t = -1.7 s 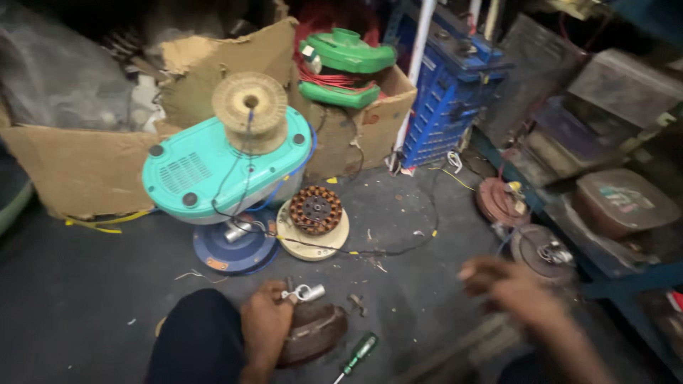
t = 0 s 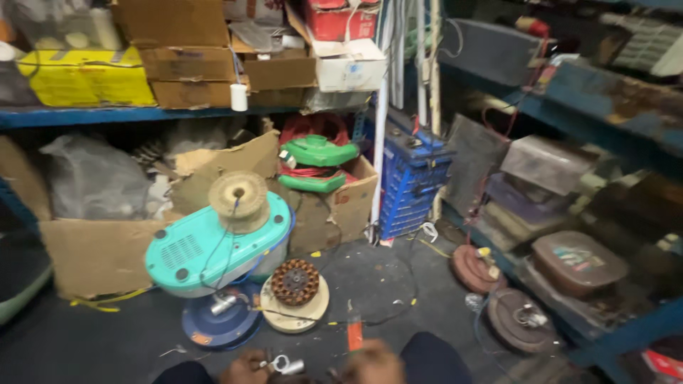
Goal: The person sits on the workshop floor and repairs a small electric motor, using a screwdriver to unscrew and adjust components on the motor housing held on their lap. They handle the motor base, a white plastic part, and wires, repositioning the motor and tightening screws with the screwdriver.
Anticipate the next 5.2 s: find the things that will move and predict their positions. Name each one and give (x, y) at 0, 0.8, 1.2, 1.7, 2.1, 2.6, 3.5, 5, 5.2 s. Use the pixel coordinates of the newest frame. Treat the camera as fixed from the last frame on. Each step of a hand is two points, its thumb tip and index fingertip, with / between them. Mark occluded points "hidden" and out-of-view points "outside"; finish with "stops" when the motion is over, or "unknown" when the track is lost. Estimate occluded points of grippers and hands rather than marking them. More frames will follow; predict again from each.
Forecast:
orange and green screwdriver: (354, 335) (310, 371) (309, 362) (296, 369) (308, 354) (309, 351) (292, 365) (292, 350) (292, 361)
left hand: (283, 354)/(271, 342) (271, 363)/(265, 354) (275, 370)/(269, 361) (273, 370)/(265, 362) (273, 368)/(267, 361) (272, 372)/(267, 366) (268, 381)/(267, 370) (273, 368)/(265, 361) (273, 367)/(265, 361)
right hand: (347, 366)/(347, 365) outside/(306, 380) (307, 375)/(311, 353) (297, 374)/(297, 357) (308, 357)/(314, 345) (312, 357)/(314, 347) (294, 373)/(299, 362) (294, 357)/(300, 345) (292, 363)/(300, 352)

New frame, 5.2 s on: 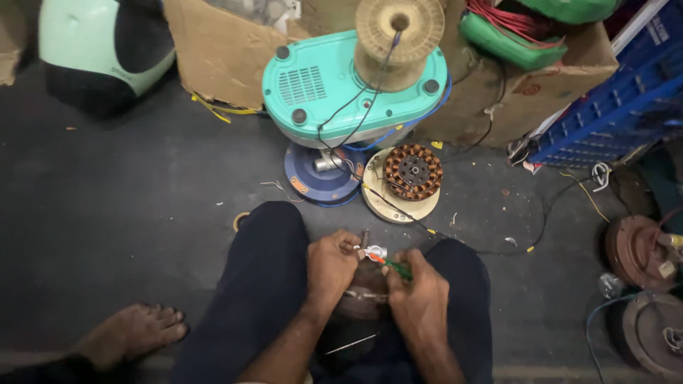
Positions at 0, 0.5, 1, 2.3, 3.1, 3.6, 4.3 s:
brown fan motor housing: (365, 293) (361, 292) (361, 293) (357, 294) (343, 294) (334, 297) (340, 295)
orange and green screwdriver: (388, 263) (383, 264) (376, 263) hidden hidden (367, 256) hidden
white plastic capacitor holder: (371, 253) (370, 252) (368, 251) (370, 249) (353, 249) stops
left hand: (362, 252)/(356, 241) (357, 249)/(356, 240) (359, 248)/(355, 238) (360, 248)/(359, 240) (350, 243)/(353, 234) stops
right hand: (389, 266)/(400, 258) (386, 271)/(389, 258) (386, 269)/(382, 253) (373, 262)/(383, 266) (368, 264)/(371, 257) (363, 272)/(368, 253) (365, 263)/(369, 261)

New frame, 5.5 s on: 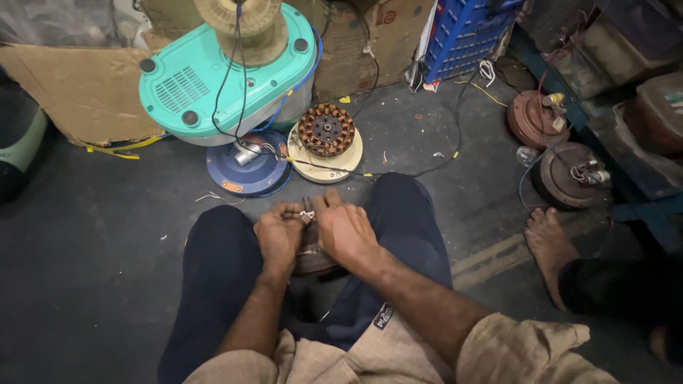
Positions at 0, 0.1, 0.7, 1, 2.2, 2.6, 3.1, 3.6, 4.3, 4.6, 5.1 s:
right hand: (324, 224)/(319, 208) (322, 219)/(322, 211) (320, 212)/(328, 208) (320, 212)/(325, 207) (324, 216)/(329, 207) (322, 205)/(329, 209) (324, 210)/(332, 212) (330, 219)/(328, 215) (325, 214)/(329, 217) (330, 224)/(331, 219) (325, 218)/(328, 216)

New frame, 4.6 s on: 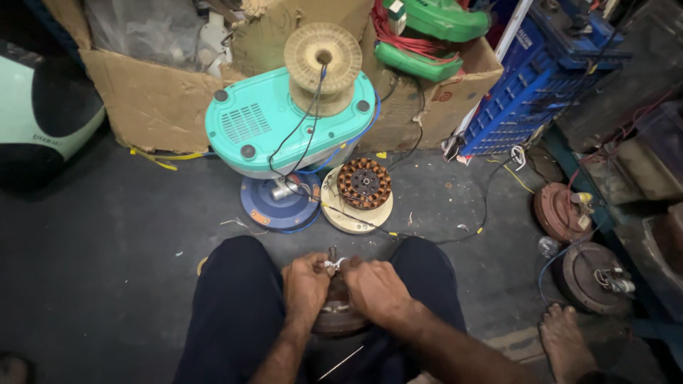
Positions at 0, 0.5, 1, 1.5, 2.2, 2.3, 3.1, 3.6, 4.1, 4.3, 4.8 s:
brown fan motor housing: (337, 311) (338, 312) (340, 309) (341, 309) (342, 308) (343, 309) (342, 309) (350, 300) (339, 308) (333, 313) (335, 322)
orange and green screwdriver: (343, 270) (340, 269) hidden hidden hidden hidden hidden hidden (363, 291) (352, 298) (358, 285)
white plastic capacitor holder: (334, 265) (333, 265) (336, 264) (335, 263) (336, 263) (336, 263) (337, 264) (346, 264) (342, 269) (341, 271) (340, 284)
left hand: (328, 265)/(326, 256) (325, 263)/(325, 255) (328, 267)/(325, 256) (326, 265)/(325, 255) (326, 266)/(326, 256) (326, 266)/(326, 256) (328, 265)/(326, 257) (342, 258)/(329, 259) (342, 252)/(332, 254) (341, 255)/(332, 253) (338, 269)/(338, 263)
right hand: (352, 283)/(354, 277) (348, 275)/(351, 273) (344, 269)/(348, 272) (340, 266)/(347, 267) (341, 266)/(349, 269) (341, 266)/(348, 270) (346, 268)/(353, 275) (630, 61)/(631, 63) (360, 319)/(372, 289) (353, 333)/(361, 294) (367, 310)/(372, 316)

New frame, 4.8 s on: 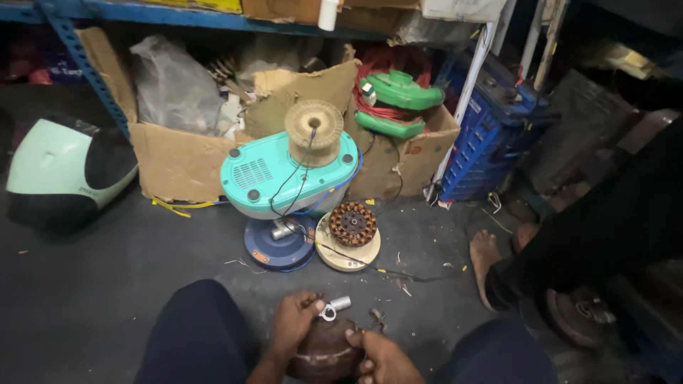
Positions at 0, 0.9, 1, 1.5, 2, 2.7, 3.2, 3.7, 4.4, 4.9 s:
brown fan motor housing: (323, 350) (308, 333) (308, 332) (307, 334) (303, 336) (302, 330) stops
orange and green screwdriver: (346, 315) (356, 301) (345, 285) (335, 277) (342, 308) (349, 330) stops
white plastic capacitor holder: (328, 313) (312, 332) (313, 333) (313, 334) (311, 334) stops
silver cylindrical capacitor: (340, 304) (340, 304) (335, 290) (333, 289) (322, 328) (322, 330) (321, 336) stops
left hand: (326, 298)/(326, 293) (301, 330)/(309, 315) (300, 334)/(309, 317) (307, 331)/(311, 316) (305, 332)/(307, 317) (299, 335)/(294, 323) (305, 349)/(303, 339) (298, 346)/(299, 341) (301, 351)/(304, 335) (304, 342)/(305, 337)
right hand: (353, 336)/(358, 344) (353, 317)/(355, 303) (348, 302)/(344, 279) (328, 291)/(335, 277) (325, 310)/(325, 321) (330, 319)/(326, 318) (331, 329)/(326, 327) (326, 330)/(325, 333) (324, 338)/(325, 333) (324, 329)/(326, 329)

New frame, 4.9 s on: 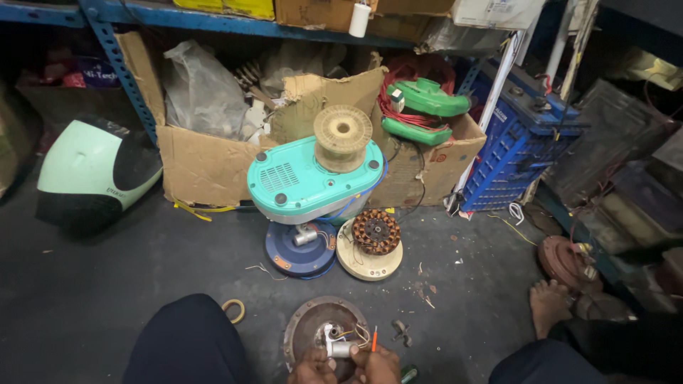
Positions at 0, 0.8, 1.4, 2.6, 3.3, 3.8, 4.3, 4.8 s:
orange and green screwdriver: (374, 343) (370, 336) (374, 337) (372, 345) (371, 346) (384, 314) (377, 302) (378, 350)
silver cylindrical capacitor: (341, 349) (339, 346) (339, 346) (336, 349) (336, 347) (344, 339) (328, 322) (328, 322)
left hand: (326, 353)/(327, 347) (328, 358)/(329, 350) (329, 341)/(324, 335) (328, 323)/(327, 318) (327, 323)/(329, 321) (326, 333)/(323, 331) (328, 362)/(331, 360) (305, 342)/(289, 314)
right hand: (349, 339)/(350, 339) (345, 339)/(349, 335) (345, 339)/(349, 341) (339, 344)/(342, 347) (340, 343)/(343, 345) (359, 317)/(361, 314) (374, 315)/(370, 318) (361, 333)/(362, 349)

